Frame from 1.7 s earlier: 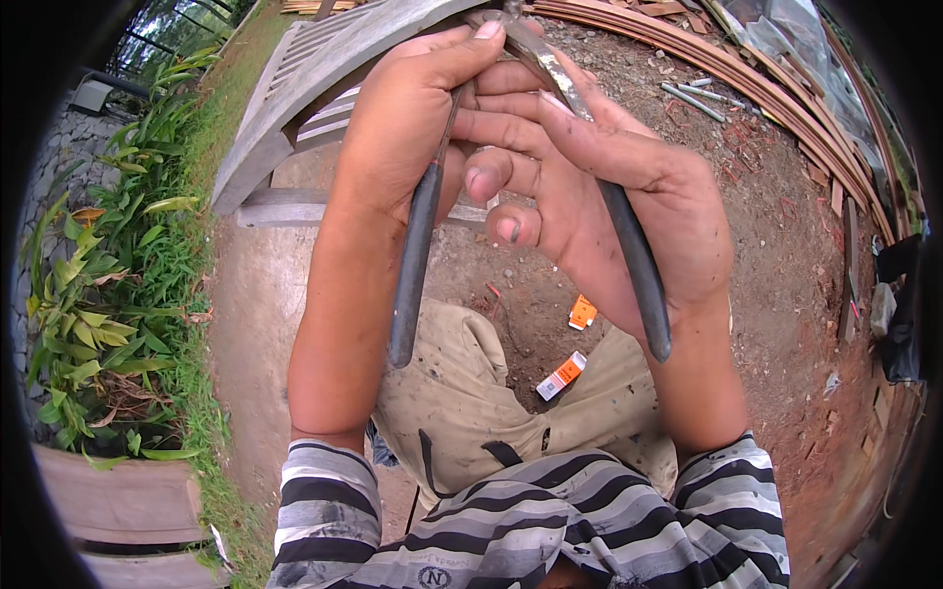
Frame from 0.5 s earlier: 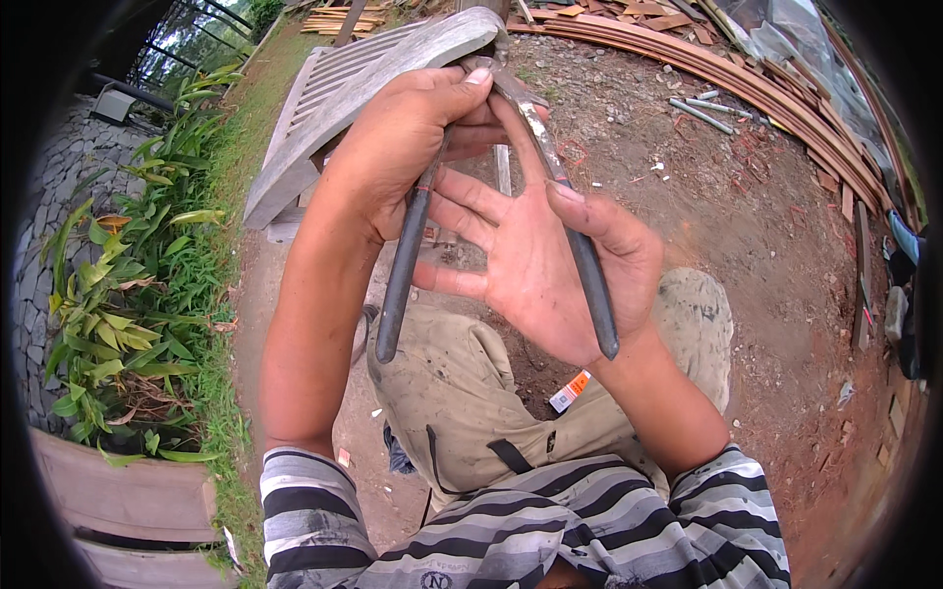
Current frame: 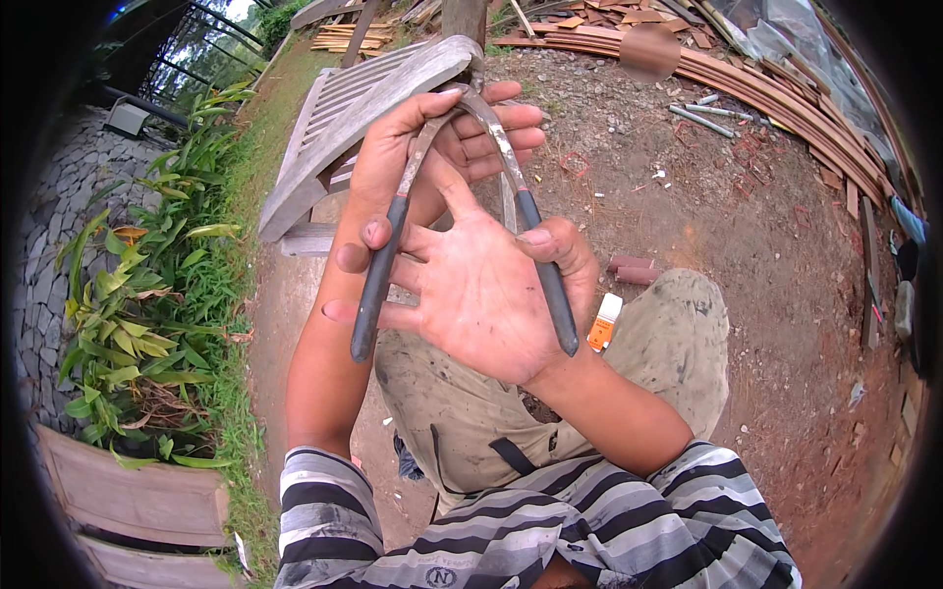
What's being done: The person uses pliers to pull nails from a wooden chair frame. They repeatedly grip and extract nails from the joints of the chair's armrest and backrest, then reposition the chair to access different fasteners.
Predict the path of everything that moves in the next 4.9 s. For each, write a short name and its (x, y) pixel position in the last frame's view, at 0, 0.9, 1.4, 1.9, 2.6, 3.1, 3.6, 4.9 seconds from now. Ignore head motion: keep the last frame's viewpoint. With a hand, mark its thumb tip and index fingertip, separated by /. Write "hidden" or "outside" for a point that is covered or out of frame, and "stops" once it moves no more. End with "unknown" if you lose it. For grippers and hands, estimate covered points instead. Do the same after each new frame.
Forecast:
black-handled pincer pliers: (513, 166) (496, 181) (504, 177) (503, 167) (553, 223) (534, 352) (503, 318) (503, 318)
grey wooden chair with curved armrest: (354, 118) (354, 118) (354, 118) (354, 118) (354, 118) (345, 135) (316, 135) (325, 125)
left hand: (447, 89)/(509, 94) (430, 102)/(475, 89) (442, 94)/(486, 89) (444, 99)/(501, 91) (537, 177)/(548, 194) (336, 125)/(380, 104) (303, 128)/(336, 94) (315, 115)/(341, 92)
right hand: (549, 227)/(420, 131) (497, 208)/(416, 135) (478, 194)/(439, 134) (471, 200)/(431, 159) (556, 299)/(535, 219) (553, 320)/(543, 306) (462, 68)/(486, 58) (473, 64)/(492, 56)

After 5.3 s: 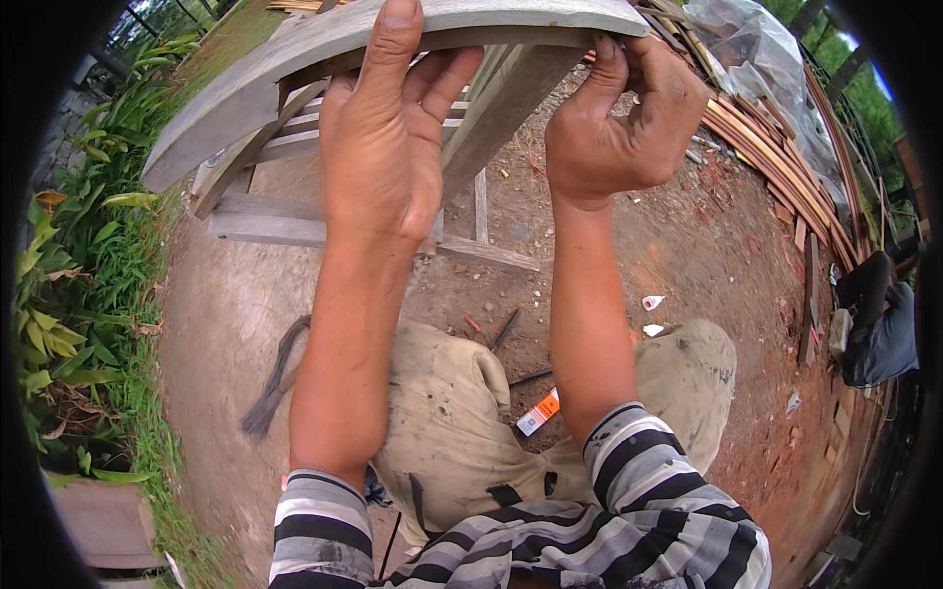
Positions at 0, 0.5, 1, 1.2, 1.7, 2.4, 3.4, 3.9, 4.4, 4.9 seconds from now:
grey wooden chair with curved armrest: (376, 27) (370, 34) (381, 29) (382, 31) (379, 39) (377, 46) stops
left hand: (386, 1)/outside outside outside/(425, 2) (408, 3)/(428, 5) (421, 12)/(435, 10) (419, 11)/(452, 19) (417, 10)/(450, 18) (419, 8)/(453, 19) (417, 11)/(457, 21) (424, 14)/(446, 22)
right hand: (608, 33)/(632, 31) (606, 34)/(635, 36) (610, 33)/(631, 42) (613, 36)/(633, 42) (612, 42)/(641, 45) stops

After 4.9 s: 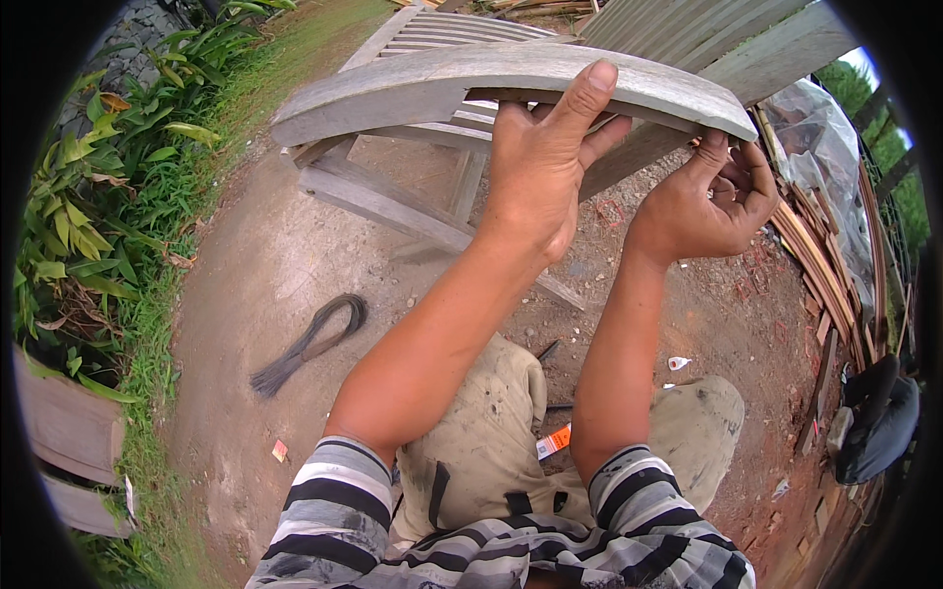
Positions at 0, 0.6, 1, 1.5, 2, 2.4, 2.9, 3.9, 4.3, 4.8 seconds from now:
grey wooden chair with curved armrest: (516, 68) (518, 61) (528, 57) (497, 67) (477, 60) (506, 61) (554, 68) (568, 68) (561, 65) (554, 67)
left hand: (612, 68)/(600, 71) (617, 67)/(604, 65) (617, 62)/(608, 62) (617, 50)/(604, 42) (612, 41)/(602, 42) (604, 40)/(592, 34) (637, 56)/(603, 36) (672, 67)/(600, 33) (662, 64)/(597, 32) (650, 58)/(591, 33)

